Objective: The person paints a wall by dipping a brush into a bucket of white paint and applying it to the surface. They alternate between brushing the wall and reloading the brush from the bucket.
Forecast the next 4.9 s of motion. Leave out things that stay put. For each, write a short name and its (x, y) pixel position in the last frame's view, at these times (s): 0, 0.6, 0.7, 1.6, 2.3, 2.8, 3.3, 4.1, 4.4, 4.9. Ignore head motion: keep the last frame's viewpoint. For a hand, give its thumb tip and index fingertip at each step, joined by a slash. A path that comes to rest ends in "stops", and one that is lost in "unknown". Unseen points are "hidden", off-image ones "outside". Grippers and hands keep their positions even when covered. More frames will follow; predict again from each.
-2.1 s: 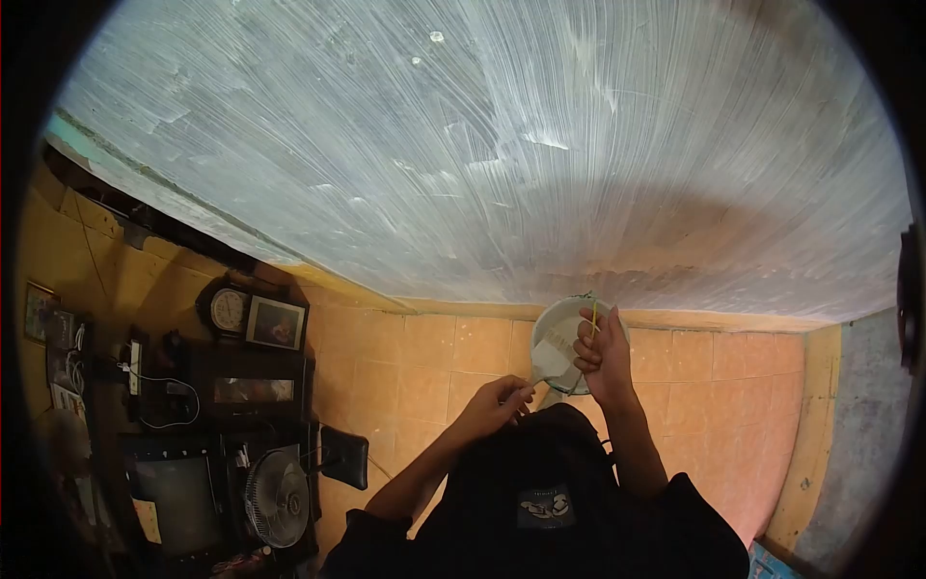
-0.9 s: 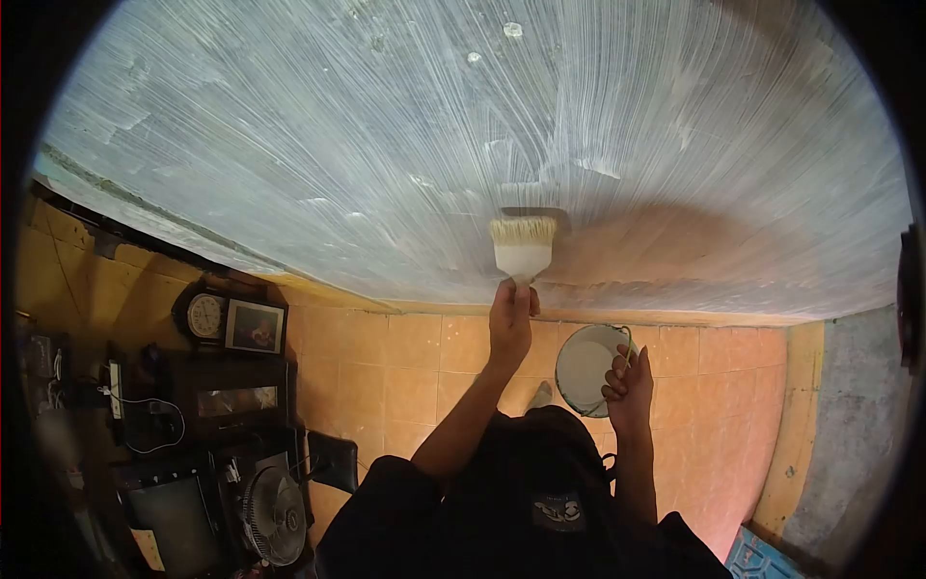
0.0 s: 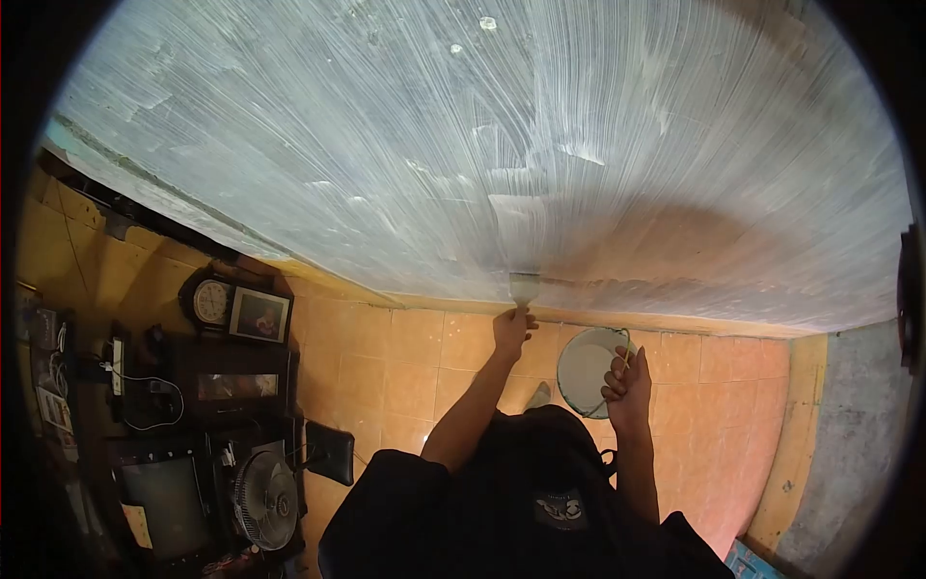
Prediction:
wide paintbrush with red-tipped wooden handle: (524, 292) (504, 232) (517, 229) (513, 295) (513, 91) (483, 217) (507, 285) hidden outside (530, 272)
left hand: (522, 306)/(529, 312) (502, 271)/(522, 273) (513, 266)/(530, 267) (512, 313)/(520, 314) (481, 176)/(532, 149) (489, 265)/(505, 279) (508, 300)/(516, 305) unknown
right hand: (643, 349)/(618, 349) (641, 353)/(617, 354) (640, 355)/(617, 356) (642, 365)/(623, 368) (621, 349)/(605, 352) (627, 355)/(610, 358) (631, 355)/(617, 357) (618, 347)/(605, 351) (623, 351)/(609, 355) (633, 353)/(618, 355)

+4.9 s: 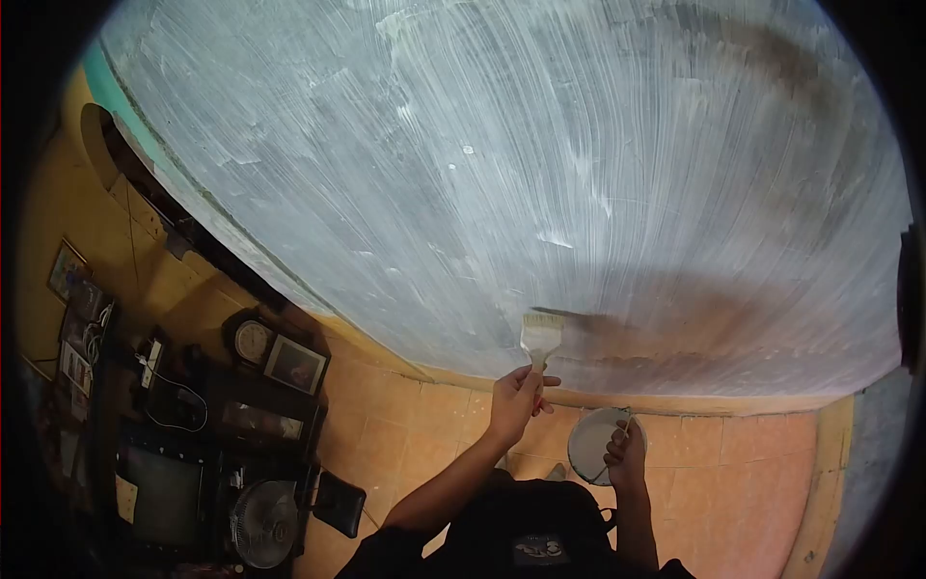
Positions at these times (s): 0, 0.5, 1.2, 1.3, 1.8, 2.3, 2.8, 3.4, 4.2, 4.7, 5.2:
wide paintbrush with red-tipped wooden handle: (540, 342) (590, 207) (597, 230) (605, 276) (537, 376) (504, 351) (454, 280) (511, 376) (511, 365) (510, 356) (508, 354)
small gray paint bucket with wire handle: (600, 444) (617, 451) (625, 450) (627, 452) (618, 457) (581, 456) (551, 445) (548, 436) stops
left hand: (536, 366)/(546, 367) (564, 227)/(582, 225) (609, 290)/(611, 272) (610, 324)/(614, 313) (536, 397)/(541, 395) (504, 364)/(512, 371) (446, 326)/(464, 318) (510, 394)/(514, 399) (507, 388)/(514, 387) (508, 373)/(517, 374) (503, 373)/(512, 375)
right hand: (633, 420)/(619, 422) (645, 426)/(633, 428) (656, 429)/(645, 431) (659, 430)/(647, 432) (646, 434)/(636, 435) (613, 432)/(603, 434) (584, 423)/(575, 425) (586, 415)/(575, 418) stops

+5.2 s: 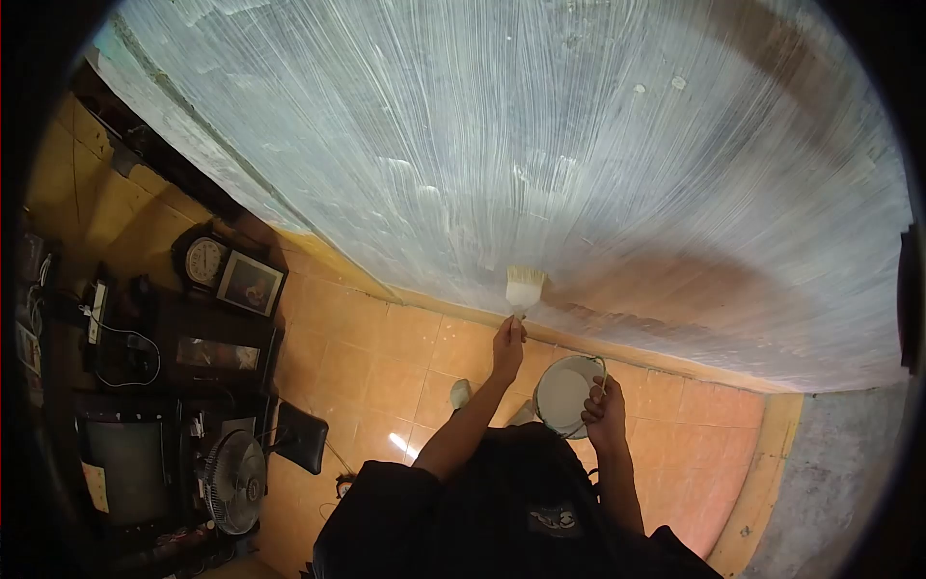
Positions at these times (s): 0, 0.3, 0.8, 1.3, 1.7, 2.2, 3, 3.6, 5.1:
wide paintbrush with red-tipped wooden handle: (522, 297) (518, 319) (541, 292) (521, 331) (549, 366) (552, 382) (555, 364) (545, 349) (535, 173)
small gray paint bucket with wire handle: (572, 395) (571, 398) (572, 398) (576, 392) (572, 388) (570, 386) (569, 382) (562, 378) (572, 390)
left hand: (516, 319)/(524, 321) (514, 340)/(516, 340) (539, 325)/(548, 322) (498, 353)/(497, 341) (534, 369)/(530, 363) (543, 382)/(538, 378) (536, 379)/(535, 369) (530, 374)/(531, 360) (526, 230)/(531, 227)
right hand: (609, 377)/(596, 378) (608, 380)/(595, 382) (608, 379)/(595, 380) (615, 373)/(598, 373) (628, 359)/(590, 364) unknown

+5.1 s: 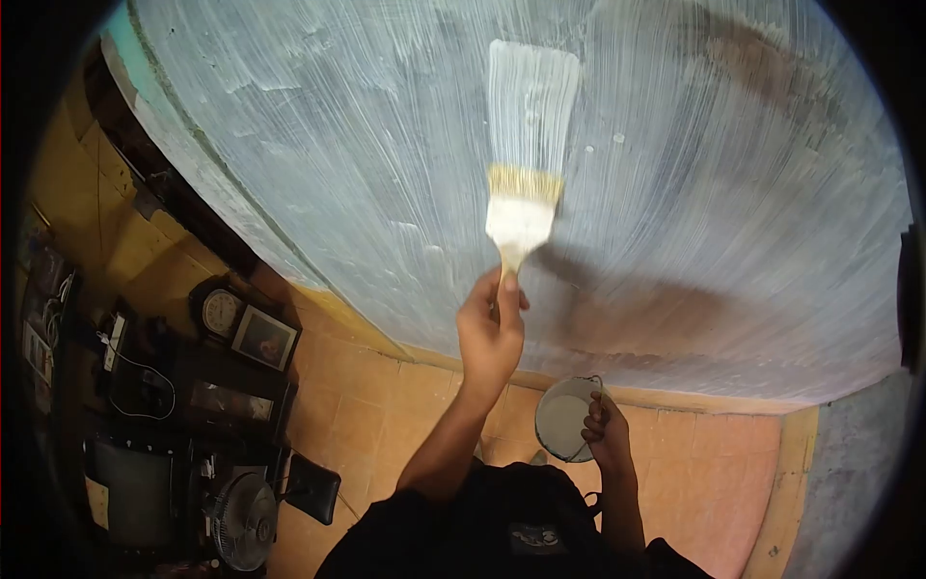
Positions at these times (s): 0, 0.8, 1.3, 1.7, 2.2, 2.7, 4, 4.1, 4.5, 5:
wide paintbrush with red-tipped wooden handle: (518, 233) (536, 235) (556, 74) (525, 306) (518, 302) (525, 350) (620, 81) outside (494, 40) (502, 317)
small gray paint bucket with wire handle: (572, 418) (570, 421) (571, 426) (587, 430) stops
left hand: (513, 278)/(519, 276) (526, 274)/(540, 289) (526, 136)/(549, 160) (518, 339)/(525, 344) (513, 335)/(522, 330) (519, 371)/(523, 370) (584, 57)/(618, 101) unknown
right hand: (606, 397)/(593, 396) (600, 398)/(588, 397) (600, 402)/(589, 401) (615, 408)/(604, 407) (620, 418)/(609, 417) (620, 419)/(610, 420) (601, 404)/(592, 408) (611, 407)/(601, 410) stops

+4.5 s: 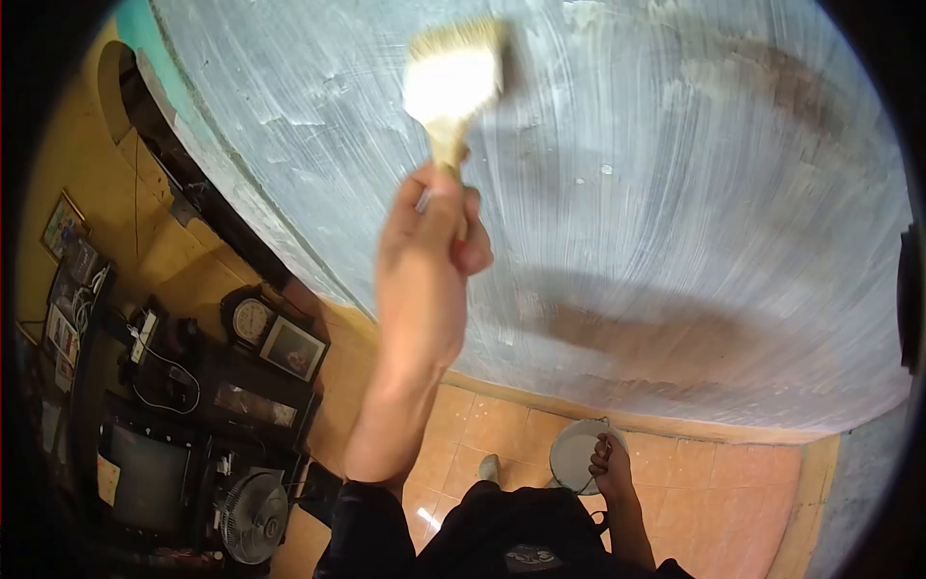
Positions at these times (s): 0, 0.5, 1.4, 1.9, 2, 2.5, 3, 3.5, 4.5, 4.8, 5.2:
wide paintbrush with red-tipped wooden handle: (450, 101) (507, 340) (500, 240) (453, 14) (482, 59) (527, 323) (571, 85) (547, 331) (508, 425) (463, 382) (455, 378)
small gray paint bucket with wire handle: (584, 456) (581, 454) (582, 456) (578, 458) (578, 459) (579, 457) (580, 458) (592, 467) (568, 449) (530, 433) (488, 413)
left hand: (444, 181)/(471, 167) (508, 373)/(509, 365) (491, 277)/(499, 282) (429, 86)/(483, 65) (462, 137)/(500, 132) (522, 367)/(531, 357) (552, 162)/(574, 150) (539, 361)/(546, 359) (493, 420)/(492, 421) (432, 370)/(438, 379) (428, 352)/(435, 364)
right hand: (609, 433)/(600, 437) (608, 433)/(601, 436) (605, 434)/(598, 437) (603, 434)/(595, 438) (601, 436)/(594, 440) (603, 434)/(596, 438) (604, 437)/(598, 440) (616, 448)/(608, 451) (588, 434)/(579, 439) (558, 417)/(547, 417) (527, 392)/(508, 393)

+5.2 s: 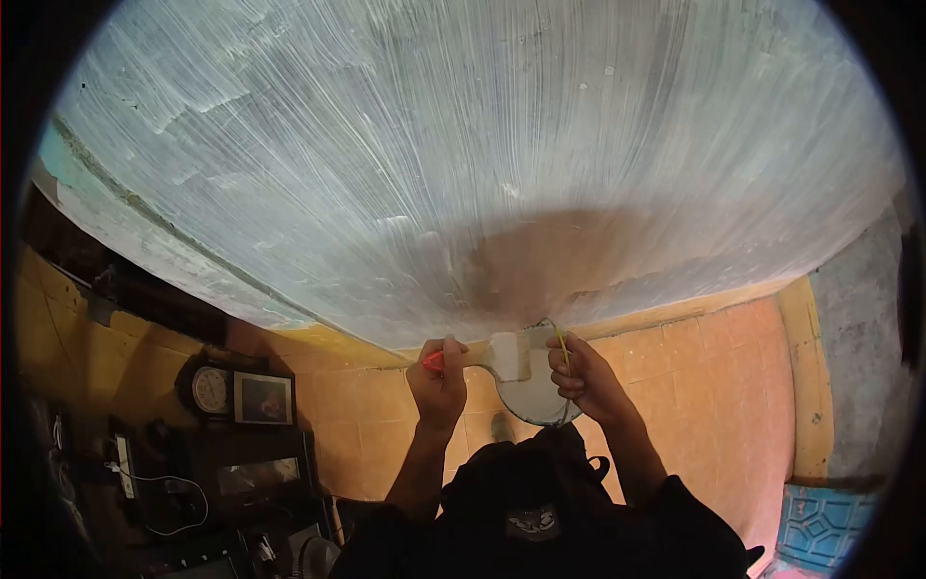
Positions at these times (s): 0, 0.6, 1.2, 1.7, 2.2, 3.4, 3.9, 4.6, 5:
wide paintbrush with red-tipped wooden handle: (495, 356) (518, 333) (520, 339) (514, 325) (514, 303) (430, 154) (496, 279) (494, 174) outside
small gray paint bucket with wire handle: (541, 376) (543, 354) (542, 356) (541, 346) (541, 338) (587, 344) (612, 343) (614, 347) (614, 352)
left hand: (453, 341)/(462, 351) (508, 304)/(501, 312) (517, 308)/(508, 315) (503, 303)/(496, 309) (519, 323)/(512, 319) (432, 235)/(445, 227) (504, 313)/(510, 316) (468, 198)/(495, 202) (441, 88)/(478, 96)
right hand: (573, 337)/(551, 346) (589, 281)/(543, 317) (581, 277)/(534, 314) (583, 272)/(544, 298) (568, 288)/(550, 289) (607, 304)/(594, 304) (634, 306)/(623, 306) (628, 312)/(617, 314) (624, 315)/(614, 318)

